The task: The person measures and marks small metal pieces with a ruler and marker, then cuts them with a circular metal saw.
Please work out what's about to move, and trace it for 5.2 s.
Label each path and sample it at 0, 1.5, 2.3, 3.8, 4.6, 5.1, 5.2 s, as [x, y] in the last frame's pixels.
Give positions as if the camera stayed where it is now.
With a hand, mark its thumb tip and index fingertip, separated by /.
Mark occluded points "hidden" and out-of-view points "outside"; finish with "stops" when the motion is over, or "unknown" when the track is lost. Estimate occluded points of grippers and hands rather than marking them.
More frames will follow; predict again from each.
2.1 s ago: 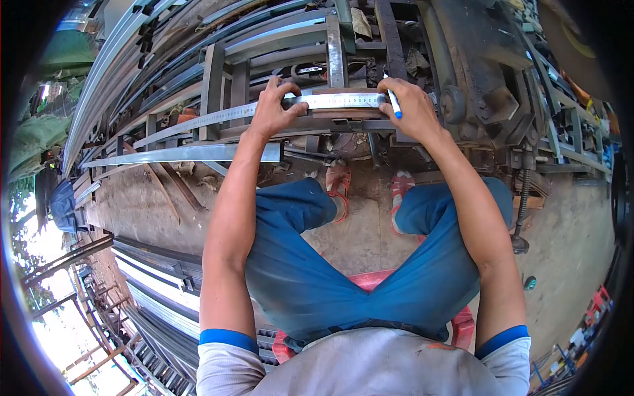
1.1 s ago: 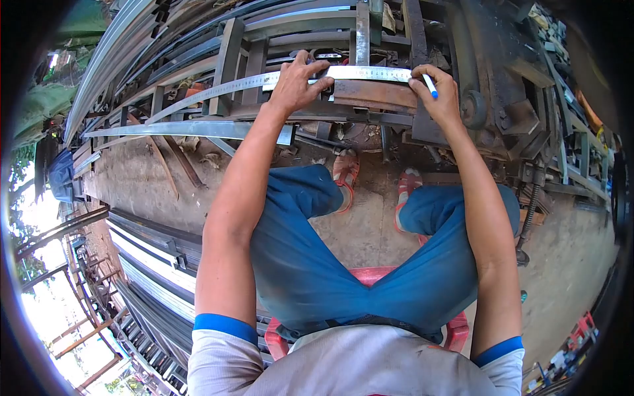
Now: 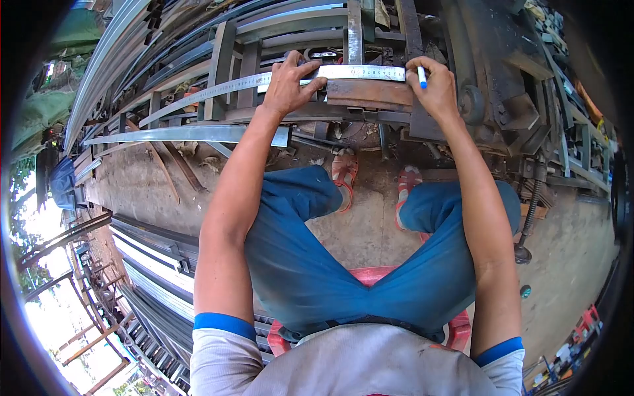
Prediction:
long steel ruler: [248, 82] [248, 80] [253, 80] [255, 80] [243, 75] [236, 72] [230, 75]
white marker with blue end: [422, 76] [434, 65] [429, 67] [422, 68] [461, 56] stops
left hand: [325, 81]/[318, 64] [325, 81]/[317, 64] [325, 82]/[318, 64] [326, 83]/[318, 64] [308, 63]/[301, 49] [297, 51]/[290, 38] [291, 52]/[285, 39]
right hand: [410, 76]/[411, 68] [416, 56]/[415, 69] [412, 65]/[419, 76] [406, 69]/[412, 71] [441, 49]/[441, 53] [443, 50]/[443, 52] [446, 50]/[446, 51]

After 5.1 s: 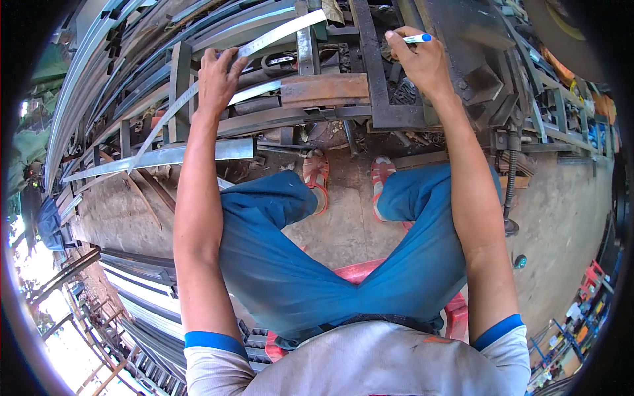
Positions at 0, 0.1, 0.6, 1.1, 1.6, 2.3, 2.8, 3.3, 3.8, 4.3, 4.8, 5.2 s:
long steel ruler: [193, 90] [187, 95] [177, 99] [166, 150] [166, 150] [166, 150] [166, 150] [166, 150] [166, 150] [166, 150] [166, 150] hidden
white marker with blue end: [411, 40] [414, 38] [422, 40] [410, 69] [373, 86] [373, 109] [375, 140] [373, 150] [378, 140] [373, 147] [410, 152] hidden
rusty metal piece: [325, 90] [325, 90] [325, 90] [325, 90] [325, 90] [325, 90] [325, 90] [325, 90] [325, 90] [325, 90] [339, 85] [336, 88]
blue marker cap: hidden hidden hidden [255, 108] [312, 117] hidden hidden hidden hidden hidden hidden hidden
left hand: [246, 60]/[238, 50] [240, 63]/[234, 51] [206, 68]/[203, 55] [262, 116]/[264, 102] [318, 129]/[315, 110] [330, 135]/[336, 148] [348, 148]/[354, 147] [346, 153]/[360, 173] [366, 123]/[373, 129] [360, 130]/[363, 143] [336, 104]/[339, 69] [339, 109]/[348, 78]
right hand: [389, 34]/[391, 37] [392, 33]/[394, 35] [398, 31]/[396, 32] [401, 53]/[379, 66] [369, 62]/[348, 90] [349, 92]/[307, 88] [388, 72]/[341, 91] [372, 94]/[338, 111] [391, 130]/[383, 127] [388, 145]/[386, 135] [429, 151]/[420, 148] [403, 163]/[395, 154]

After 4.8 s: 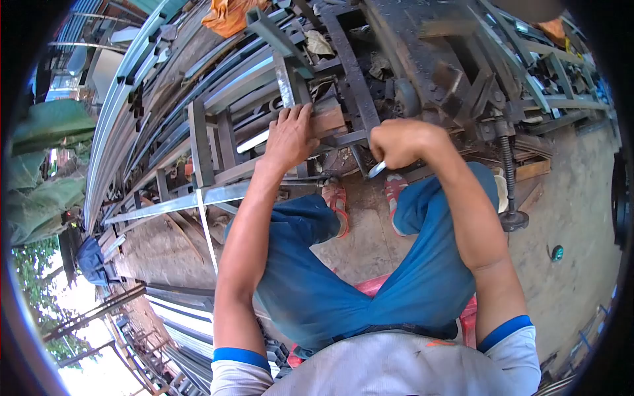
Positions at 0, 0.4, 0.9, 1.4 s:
rusty metal piece: [319, 121] [316, 124] [364, 46] [468, 35]
left hand: [313, 140]/[308, 109] [318, 143]/[318, 115] [382, 52]/[375, 34] [478, 42]/[475, 32]
right hand: [396, 162]/[389, 161] [376, 179]/[371, 172] [375, 179]/[364, 176] [365, 171]/[357, 168]

